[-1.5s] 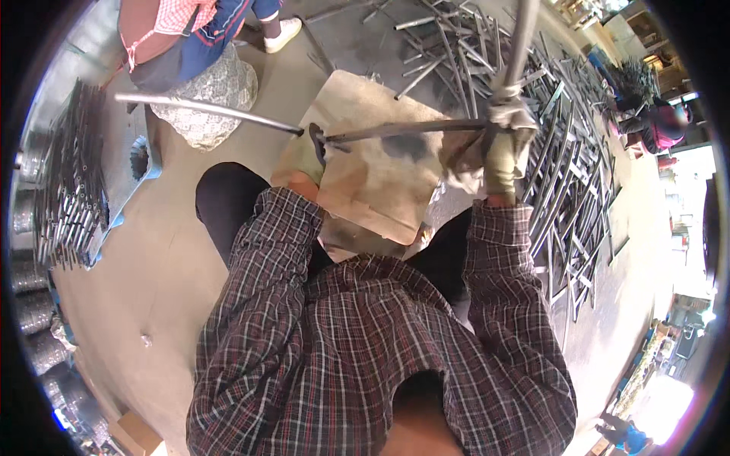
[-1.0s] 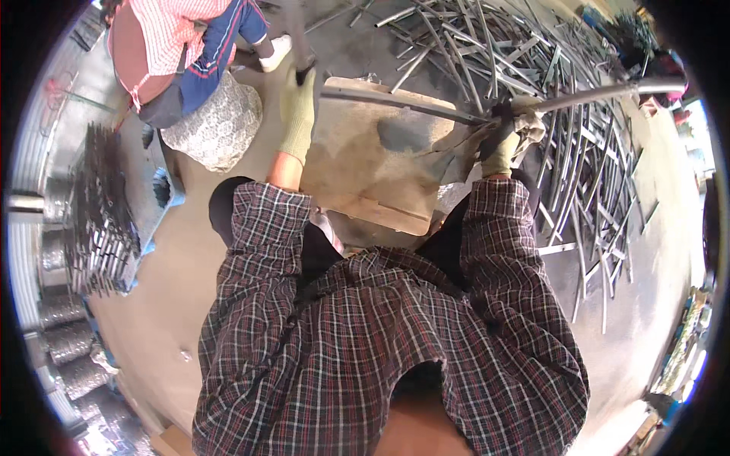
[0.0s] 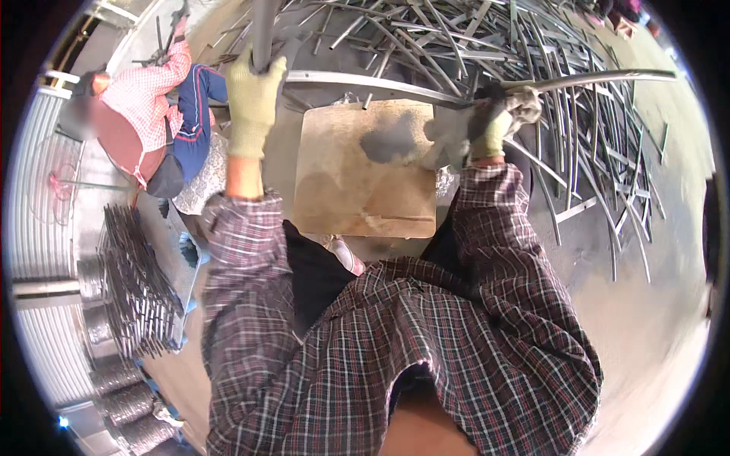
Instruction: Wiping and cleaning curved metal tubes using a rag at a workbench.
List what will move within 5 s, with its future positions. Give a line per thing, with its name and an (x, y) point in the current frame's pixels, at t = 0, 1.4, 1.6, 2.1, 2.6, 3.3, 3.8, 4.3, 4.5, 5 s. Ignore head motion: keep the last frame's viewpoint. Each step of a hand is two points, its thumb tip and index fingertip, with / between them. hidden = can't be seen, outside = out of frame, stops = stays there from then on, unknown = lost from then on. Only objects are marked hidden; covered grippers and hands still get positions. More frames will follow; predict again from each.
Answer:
curved metal tube frame with crossbar: (376, 83) (341, 141) (345, 159) (325, 146) (346, 130) (326, 150) (340, 153) (319, 146) (323, 130) (333, 116)
dirty beige rag: (490, 119) (435, 140) (429, 163) (450, 123) outside (454, 109) (454, 121) (412, 65) (396, 23) (420, 9)
left hand: (281, 57)/(267, 46) (277, 109)/(257, 91) (296, 120)/(280, 105) (241, 141)/(235, 139) (275, 151)/(283, 147) (235, 142)/(236, 143) (269, 136)/(267, 136) (242, 163)/(246, 165) (253, 165)/(257, 166) (260, 161)/(266, 162)
right hand: (497, 90)/(492, 90) (407, 117)/(408, 117) (429, 117)/(419, 125) (466, 91)/(443, 89) outside (454, 85)/(446, 85) (454, 103)/(449, 103) (380, 44)/(383, 51) (359, 20)/(367, 14) (371, 4)/(377, 6)

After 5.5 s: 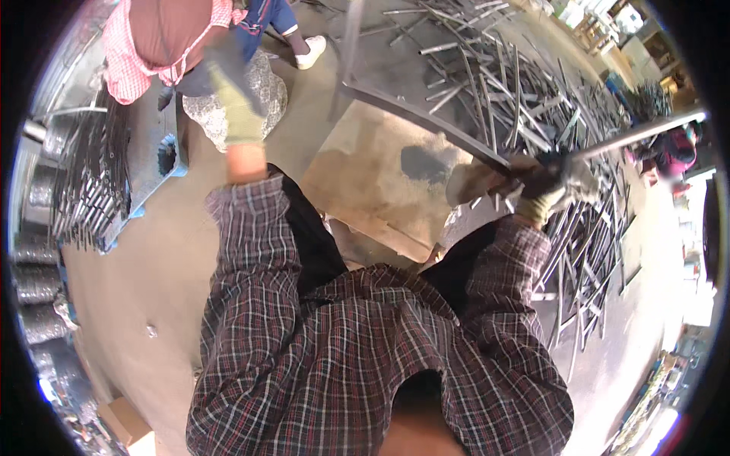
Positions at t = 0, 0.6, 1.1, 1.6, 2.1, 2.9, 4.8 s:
curved metal tube frame with crossbar: (424, 121) (458, 125) (434, 128) (430, 127) (396, 117) (398, 138) (372, 133)
dirty beige rag: (519, 180) (552, 184) (578, 149) (511, 178) (546, 201) (513, 224) hidden
steel wool scrubber: (453, 217) (453, 217) (453, 217) (453, 217) (453, 217) (453, 217) (447, 141)
left hand: (258, 49)/(272, 36) (339, 41)/(344, 39) (286, 78)/(298, 80) (399, 29)/(385, 35) (328, 43)/(326, 51) (336, 81)/(335, 81) (352, 75)/(347, 82)
right hand: (552, 151)/(544, 150) (577, 164)/(582, 153) (554, 130)/(568, 121) (508, 150)/(499, 149) (598, 192)/(593, 187) (534, 219)/(539, 217) (452, 142)/(452, 128)

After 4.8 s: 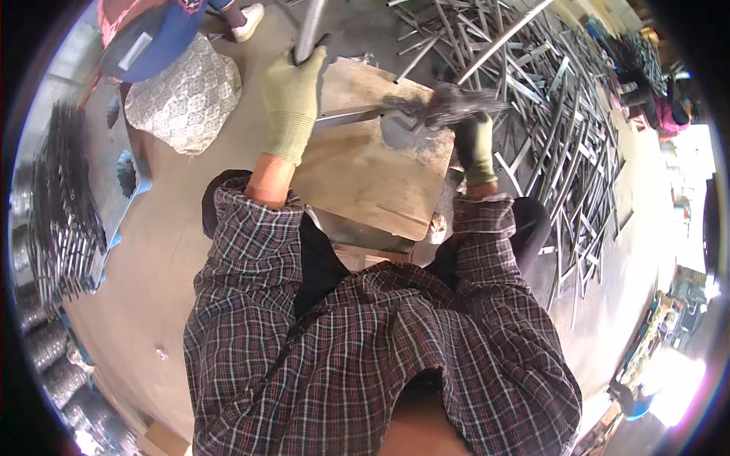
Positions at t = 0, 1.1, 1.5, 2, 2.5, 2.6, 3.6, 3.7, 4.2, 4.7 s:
curved metal tube frame with crossbar: (365, 114) (382, 112) (375, 113) (377, 114) (384, 112) (399, 113) (385, 111) (378, 109) (396, 113) (382, 112)
steel wool scrubber: (447, 107) (413, 103) (401, 104) (432, 95) (389, 106) (333, 102) (430, 96) (374, 100) (301, 119) (301, 102)
left hand: (331, 43)/(325, 51) (321, 65)/(317, 68) (305, 57)/(304, 63) (311, 58)/(308, 60) (304, 60)/(304, 58) (306, 60)/(307, 61) (311, 58)/(313, 60) (327, 53)/(326, 53) (304, 60)/(306, 65) (303, 59)/(306, 62)
right hand: (457, 112)/(455, 94) (393, 118)/(389, 99) (392, 117)/(394, 100) (411, 123)/(419, 101) (385, 124)/(391, 109) (366, 127)/(370, 111) (421, 122)/(426, 108) (381, 121)/(384, 103) (315, 131)/(321, 121) (347, 126)/(345, 120)

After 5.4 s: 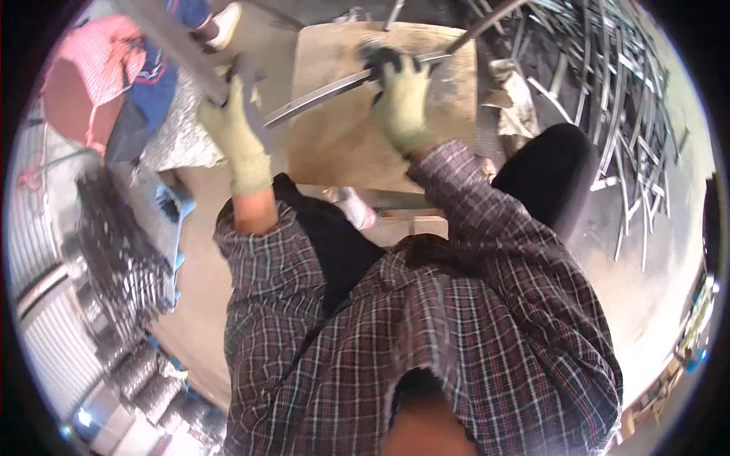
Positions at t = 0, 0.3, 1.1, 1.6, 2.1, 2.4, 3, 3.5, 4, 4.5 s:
curved metal tube frame with crossbar: (348, 83) (350, 84) (347, 86) (371, 75) (361, 80) (347, 92) (333, 115) (333, 118) (348, 106) (361, 104)
steel wool scrubber: (374, 55) (270, 139) (359, 62) (433, 47) (423, 59) (416, 72) (386, 82) (324, 100) (414, 80) (445, 85)
left hand: (234, 70)/(242, 69) (240, 74)/(244, 72) (240, 71)/(240, 65) (249, 56)/(258, 57) (219, 97)/(221, 88) (222, 132)/(229, 118) (255, 155)/(253, 141) (262, 152)/(257, 138) (267, 145)/(262, 129) (267, 148)/(263, 132)
right hand: (376, 89)/(376, 62) (277, 148)/(261, 99) (391, 85)/(379, 61) (440, 71)/(438, 53) (433, 88)/(432, 75) (419, 102)/(421, 92) (391, 117)/(375, 98) (338, 118)/(320, 105) (414, 101)/(405, 89) (442, 106)/(434, 99)

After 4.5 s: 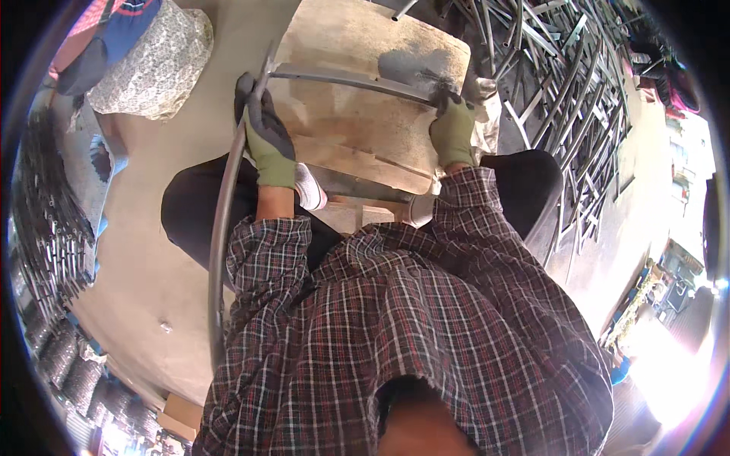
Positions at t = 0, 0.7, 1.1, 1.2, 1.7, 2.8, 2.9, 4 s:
curved metal tube frame with crossbar: (365, 82) (360, 86) (376, 93) (354, 91) (366, 92) (399, 95) (371, 103) (371, 105)
steel wool scrubber: (440, 89) (369, 72) (316, 64) (343, 76) (276, 57) (302, 47) (303, 74) (448, 127)
left hand: (249, 100)/(246, 82) (240, 94)/(243, 81) (256, 94)/(253, 77) (248, 100)/(247, 85) (252, 93)/(257, 74) (285, 76)/(290, 57) (261, 92)/(261, 74) (259, 96)/(263, 80)
right hand: (431, 107)/(425, 99) (376, 99)/(375, 91) (330, 98)/(329, 88) (356, 110)/(352, 103) (296, 90)/(283, 77) (301, 72)/(307, 59) (336, 94)/(338, 87) (452, 136)/(456, 132)

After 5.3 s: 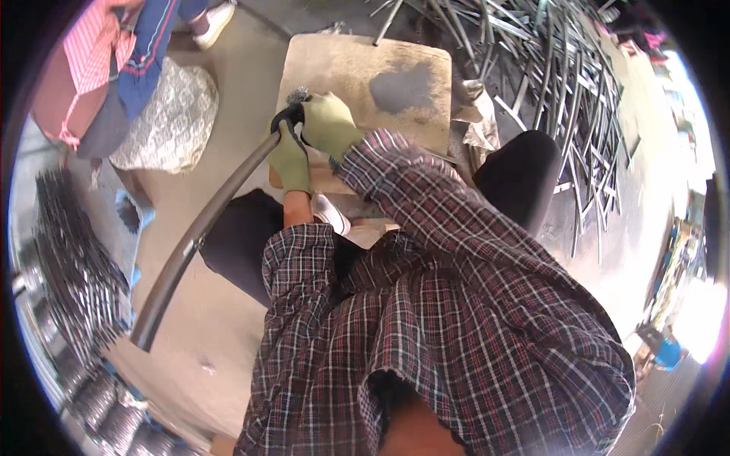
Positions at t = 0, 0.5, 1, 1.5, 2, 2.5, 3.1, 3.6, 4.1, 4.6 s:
curved metal tube frame with crossbar: (359, 142) (371, 136) (381, 96) (331, 116) (329, 106) (335, 97) (390, 125) (365, 141) (376, 147) (388, 142)
steel wool scrubber: (299, 99) (435, 178) (479, 104) (369, 59) (320, 154) (325, 112) (409, 123) (372, 165) (337, 146) (337, 151)
left hand: (283, 118)/(287, 121) (290, 79)/(293, 96) (279, 84)/(283, 97) (256, 122)/(278, 144) (239, 122)/(256, 157) (241, 122)/(259, 158) (250, 75)/(241, 116) (265, 96)/(286, 102) (272, 115)/(293, 121) (284, 105)/(303, 112)
right hand: (306, 120)/(300, 111) (448, 167)/(435, 172) (501, 84)/(499, 82) (379, 35)/(379, 26) (327, 188)/(321, 167) (325, 138)/(325, 114) (420, 113)/(421, 103) (375, 151)/(379, 139) (336, 166)/(334, 153) (339, 166)/(335, 155)

